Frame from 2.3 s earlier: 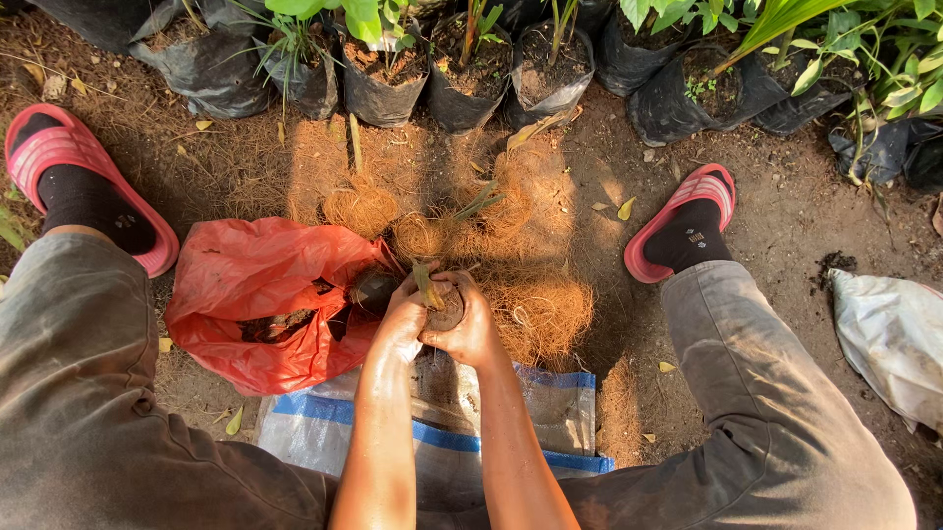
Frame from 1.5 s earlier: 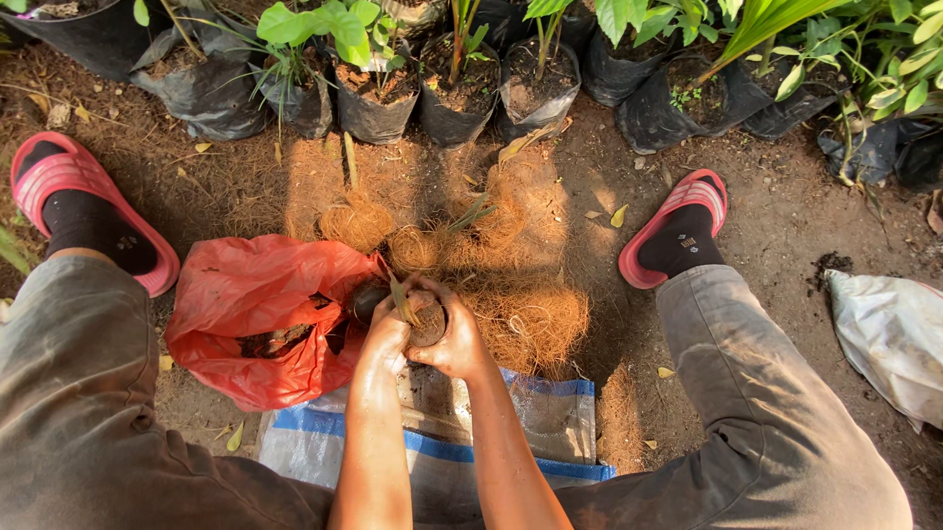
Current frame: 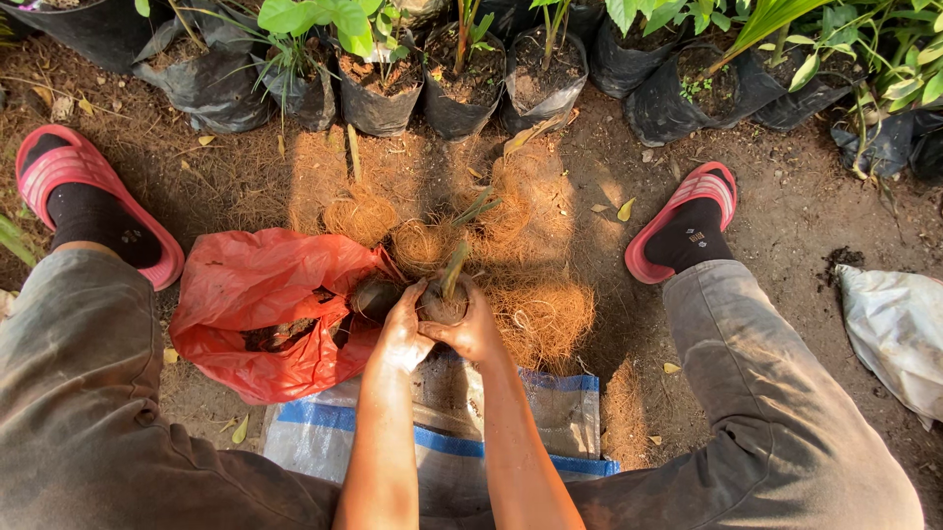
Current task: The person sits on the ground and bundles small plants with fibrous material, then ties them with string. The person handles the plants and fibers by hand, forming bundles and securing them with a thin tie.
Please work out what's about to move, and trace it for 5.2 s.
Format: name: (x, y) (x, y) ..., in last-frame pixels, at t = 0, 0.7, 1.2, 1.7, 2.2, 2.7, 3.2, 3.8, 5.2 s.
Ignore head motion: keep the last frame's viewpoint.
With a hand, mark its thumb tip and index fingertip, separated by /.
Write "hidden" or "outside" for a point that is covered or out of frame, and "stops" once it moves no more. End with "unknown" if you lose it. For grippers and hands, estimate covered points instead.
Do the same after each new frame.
seedling with soil root ball: (443, 300) (450, 303) (340, 299) (353, 310) (375, 311) (376, 307) (404, 274) (438, 285) (447, 288)
large dark mud lump: (376, 296) (376, 296) (392, 298) (399, 289) (406, 291) hidden hidden (378, 294) (378, 294)
small mud clump: hidden hidden hidden hidden hidden (447, 257) (499, 263) (462, 295) hidden
left hand: (418, 279)/(437, 276) (425, 284)/(438, 285) (302, 276)/(316, 270) (321, 285)/(325, 271) (341, 288)/(368, 276) (341, 289)/(364, 276) (368, 267)/(387, 245) (416, 263)/(430, 245) (461, 302)/(447, 263)
right hand: (420, 330)/(443, 275) (426, 330)/(446, 281) (403, 316)/(403, 276) (389, 298)/(419, 269) (410, 302)/(412, 278) (435, 258)/(438, 242) (503, 273)/(512, 225) (468, 315)/(447, 273) (480, 310)/(458, 260)

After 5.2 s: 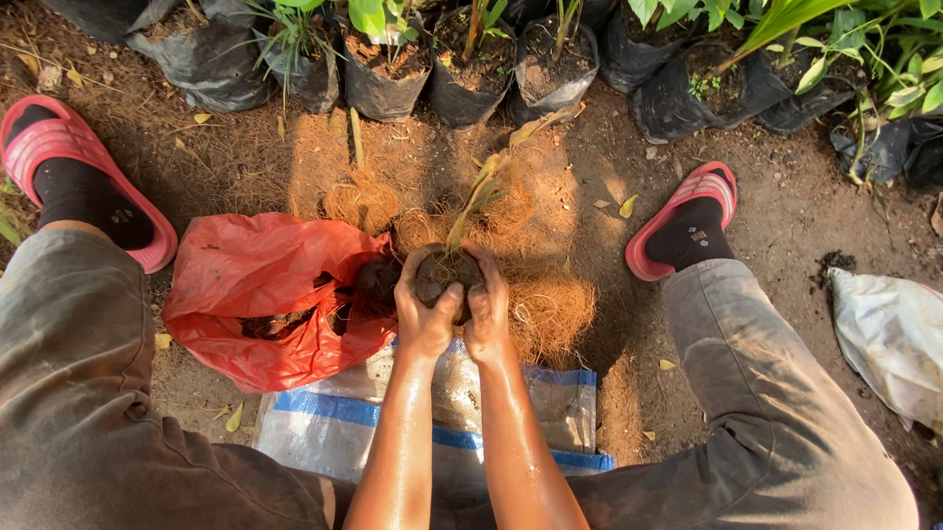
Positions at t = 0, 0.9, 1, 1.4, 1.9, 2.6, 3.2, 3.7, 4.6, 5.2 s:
left hand: (461, 292)/(448, 252) (454, 277)/(456, 253) (440, 267)/(448, 241) (444, 258)/(451, 247) (423, 255)/(446, 258) (405, 257)/(425, 249) (425, 256)/(432, 248) (486, 295)/(463, 252) (422, 258)/(438, 248) (427, 248)/(448, 245)
right hand: (481, 300)/(459, 249) (484, 272)/(471, 253) (497, 286)/(485, 248) (484, 285)/(471, 262) (425, 325)/(447, 258) (426, 310)/(452, 252) (479, 302)/(443, 283) (496, 276)/(483, 253) (476, 294)/(457, 258) (499, 262)/(479, 234)

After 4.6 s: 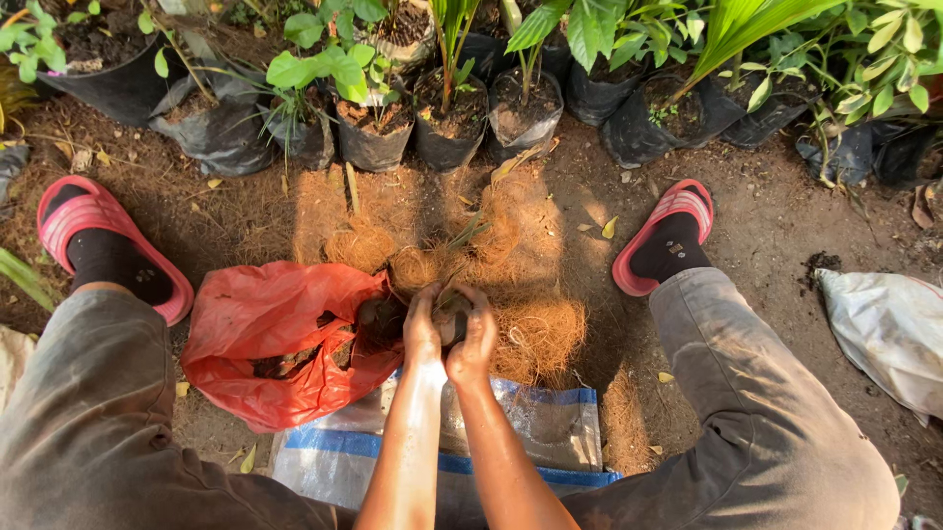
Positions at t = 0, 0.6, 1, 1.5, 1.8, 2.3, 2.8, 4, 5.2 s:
seedling with soil root ball: (449, 312) (455, 307) (463, 313) (452, 307) (460, 297) (462, 312) (465, 313) (372, 340) (440, 298)
left hand: (423, 294)/(438, 284) (427, 284)/(446, 279) (443, 286)/(448, 274) (427, 285)/(443, 276) (475, 312)/(454, 280) (439, 300)/(446, 287) (450, 297)/(451, 291) (329, 335)/(356, 314) (417, 296)/(430, 273)
right hand: (474, 324)/(455, 291) (494, 292)/(474, 267) (491, 296)/(467, 281) (466, 309)/(466, 283) (492, 304)/(479, 284) (500, 288)/(473, 285) (475, 291)/(477, 274) (392, 312)/(388, 292) (484, 281)/(490, 255)

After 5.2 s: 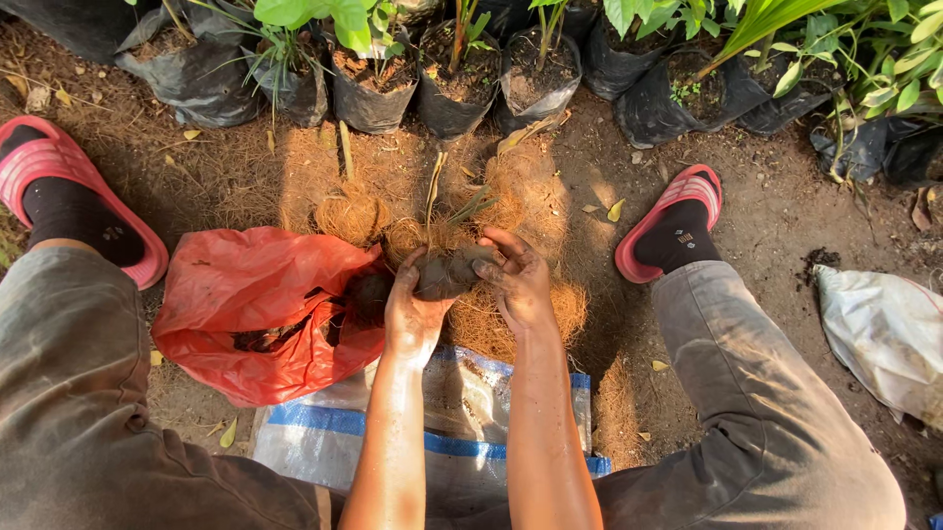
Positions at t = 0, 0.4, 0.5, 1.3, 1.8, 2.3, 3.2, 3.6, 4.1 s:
seedling with soil root ball: (435, 274) (436, 274) (431, 274) (454, 281) (453, 287) (456, 296) (474, 286) (448, 297) (447, 300)
left hand: (411, 271)/(425, 247) (420, 271)/(419, 247) (415, 270)/(418, 247) (477, 292)/(442, 256) (445, 283)/(442, 256) (431, 288)/(446, 273) (433, 265)/(452, 244) (428, 263)/(448, 254) (427, 269)/(446, 263)
right hand: (481, 258)/(489, 232) (447, 284)/(460, 257) (457, 291)/(462, 262) (484, 277)/(476, 254) (486, 297)/(472, 257) (473, 301)/(471, 264) (455, 303)/(488, 264) (424, 332)/(447, 265) (428, 331)/(443, 279)

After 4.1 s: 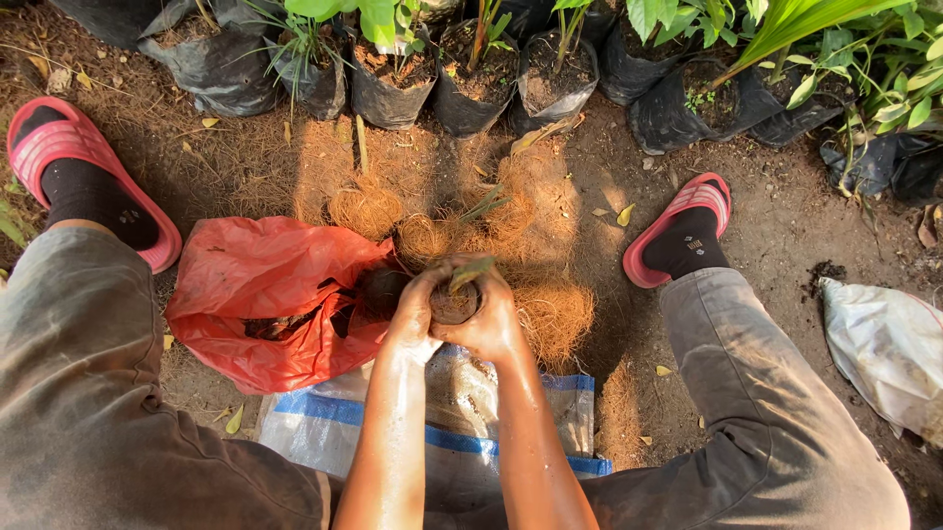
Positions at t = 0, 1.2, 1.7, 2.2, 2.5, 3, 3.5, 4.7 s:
seedling with soil root ball: (454, 297) (448, 286) (450, 306) (493, 314) (520, 333) (498, 326) (491, 329) (499, 272)
tuft of coconut fiber: hidden hidden hidden (575, 308) (560, 316) (591, 309) (733, 309) (497, 254)
left hand: (434, 265)/(454, 261) (423, 261)/(441, 255) (438, 275)/(450, 282) (484, 296)/(509, 298) (521, 312)/(529, 307) (507, 316)/(503, 309) (489, 308)/(493, 305) (496, 264)/(460, 249)
right hand: (434, 327)/(451, 276) (429, 325)/(460, 252) (420, 328)/(446, 271) (553, 327)/(585, 288) (547, 324)/(563, 304) (608, 309)/(611, 296) (768, 332)/(798, 318) (499, 294)/(520, 264)

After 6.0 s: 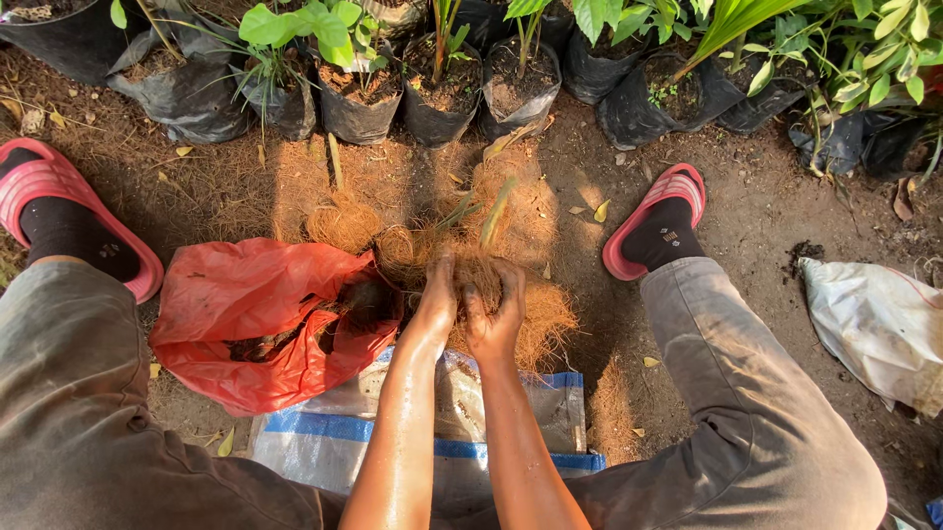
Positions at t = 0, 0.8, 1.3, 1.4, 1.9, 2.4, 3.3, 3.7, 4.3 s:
seedling with soil root ball: (476, 277) (476, 278) (480, 282) (480, 283) (480, 285) (519, 283) (610, 303) (537, 327) (584, 321)
tuft of coconut fiber: (476, 269) (476, 272) (479, 274) (478, 276) (480, 281) (518, 279) (603, 302) (532, 330) (581, 325)
left hand: (442, 249)/(444, 251) (460, 274)/(458, 252) (487, 279)/(476, 259) (482, 277)/(475, 256) (461, 270)/(454, 253) (482, 271)/(494, 258) (516, 299)/(525, 278) (523, 279)/(531, 265) (492, 305)/(494, 273)
right hand: (469, 292)/(491, 262) (486, 284)/(498, 258) (500, 282)/(504, 267) (503, 278)/(503, 268) (519, 280)/(515, 249) (506, 271)/(525, 250) (649, 297)/(628, 279) (560, 307)/(555, 294) (614, 311)/(563, 268)

